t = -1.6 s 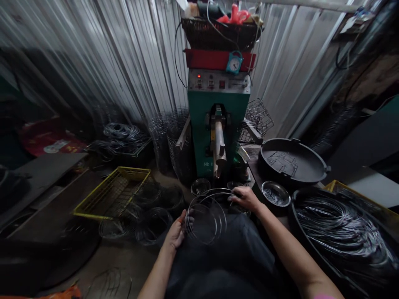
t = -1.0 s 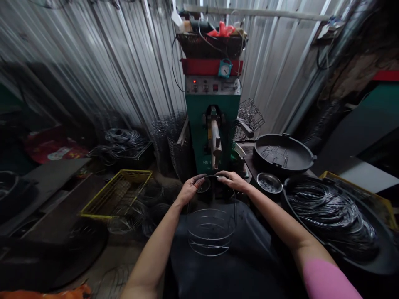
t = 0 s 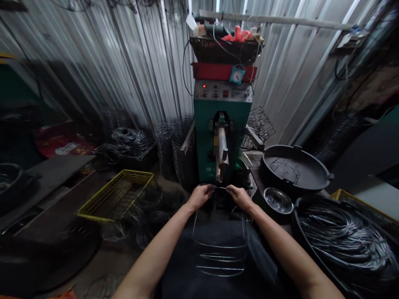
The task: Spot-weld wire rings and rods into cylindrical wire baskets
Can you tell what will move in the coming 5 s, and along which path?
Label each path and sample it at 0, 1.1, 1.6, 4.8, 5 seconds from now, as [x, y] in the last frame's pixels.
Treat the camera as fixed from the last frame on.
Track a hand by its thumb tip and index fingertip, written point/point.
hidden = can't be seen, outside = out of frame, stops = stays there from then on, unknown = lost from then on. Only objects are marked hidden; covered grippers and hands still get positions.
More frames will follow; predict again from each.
round wire basket with long handle: [220, 241] [223, 226] [222, 229] hidden hidden

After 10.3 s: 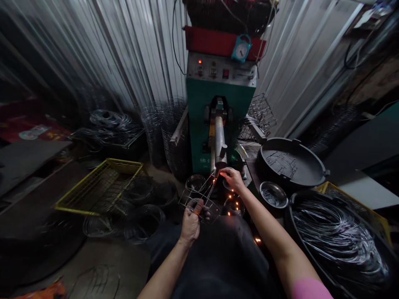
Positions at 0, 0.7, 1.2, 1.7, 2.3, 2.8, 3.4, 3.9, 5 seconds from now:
round wire basket with long handle: [199, 198] [218, 239] [211, 236] [210, 233] [206, 230] [206, 233] [197, 234] [200, 230] [201, 199]
small wire hook: hidden hidden hidden hidden hidden [236, 169] [226, 213] [220, 207] [217, 179]
left hand: [203, 202]/[201, 201] [204, 250]/[212, 236] [219, 273]/[219, 260] [203, 237]/[199, 228] [200, 237]/[194, 231] [194, 237]/[193, 245] [188, 238]/[188, 232] [194, 237]/[193, 234] [196, 203]/[195, 200]
right hand: [221, 174]/[220, 173] [229, 229]/[228, 232] [213, 215]/[211, 215] [293, 212]/[289, 208] [271, 197]/[268, 197] [243, 175]/[238, 170] [230, 213]/[229, 215] [224, 207]/[223, 213] [221, 182]/[220, 186]

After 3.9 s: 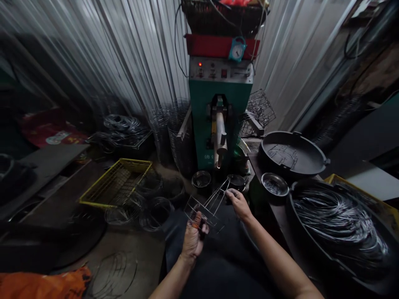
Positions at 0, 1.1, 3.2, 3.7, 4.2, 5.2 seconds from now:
round wire basket with long handle: [206, 209] [206, 185] hidden hidden hidden hidden
small wire hook: [223, 191] [220, 168] hidden hidden hidden hidden
round wire basket frame: hidden hidden [153, 212] [153, 212] [151, 207] [221, 206]
left hand: [200, 214]/[200, 213] [202, 187]/[201, 186] unknown
right hand: [227, 190]/[226, 196] [223, 170]/[222, 174] unknown

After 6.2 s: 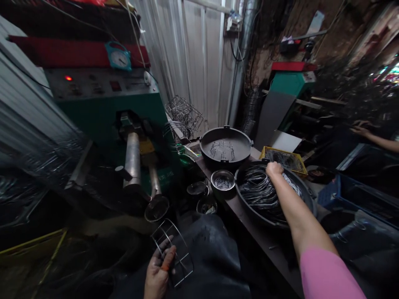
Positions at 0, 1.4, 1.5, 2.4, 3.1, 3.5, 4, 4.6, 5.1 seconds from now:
round wire basket frame: [173, 253] [121, 279] [125, 277] [114, 277] [139, 225] [139, 220] stops
bent wire handle: hidden [156, 244] [156, 247] [159, 237] [162, 210] [160, 205] [160, 203] stops
left hand: [175, 248]/[170, 237] [111, 264]/[127, 250] [119, 260]/[130, 251] [123, 269]/[128, 259] [144, 218]/[146, 217] [145, 213]/[147, 212] [144, 211]/[147, 210] [144, 209]/[146, 208] [143, 208]/[145, 207]
right hand: [271, 167]/[269, 167] [174, 230]/[171, 230] [174, 232]/[171, 232] [178, 200]/[177, 199] [165, 198]/[164, 199] [164, 194]/[164, 195] [164, 191]/[164, 193] stops

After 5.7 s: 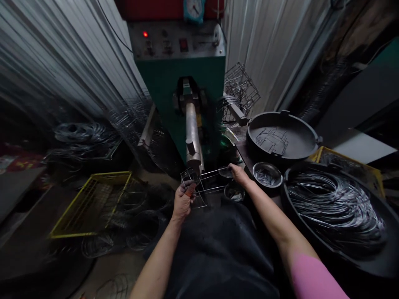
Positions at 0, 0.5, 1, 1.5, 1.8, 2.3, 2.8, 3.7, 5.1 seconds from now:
round wire basket frame: [194, 189] [192, 189] [192, 190] [192, 193] [193, 192] [193, 190] [194, 187] [191, 200] [200, 229]
bent wire handle: [215, 179] [214, 179] [213, 178] [211, 181] [210, 177] [208, 178] [208, 176] [215, 187] [221, 210]
left hand: [195, 184]/[193, 182] [195, 183]/[194, 182] [195, 183]/[194, 182] [192, 184]/[193, 182] [192, 181]/[193, 181] [192, 178]/[192, 178] [192, 174]/[191, 176] [186, 190]/[187, 189] [189, 247]/[197, 225]
right hand: [233, 171]/[227, 170] [232, 170]/[228, 170] [215, 185]/[213, 178] [219, 179]/[217, 178] [216, 177]/[214, 178] [215, 173]/[213, 174] [214, 170]/[212, 171] [230, 180]/[230, 179] [235, 185]/[235, 185]

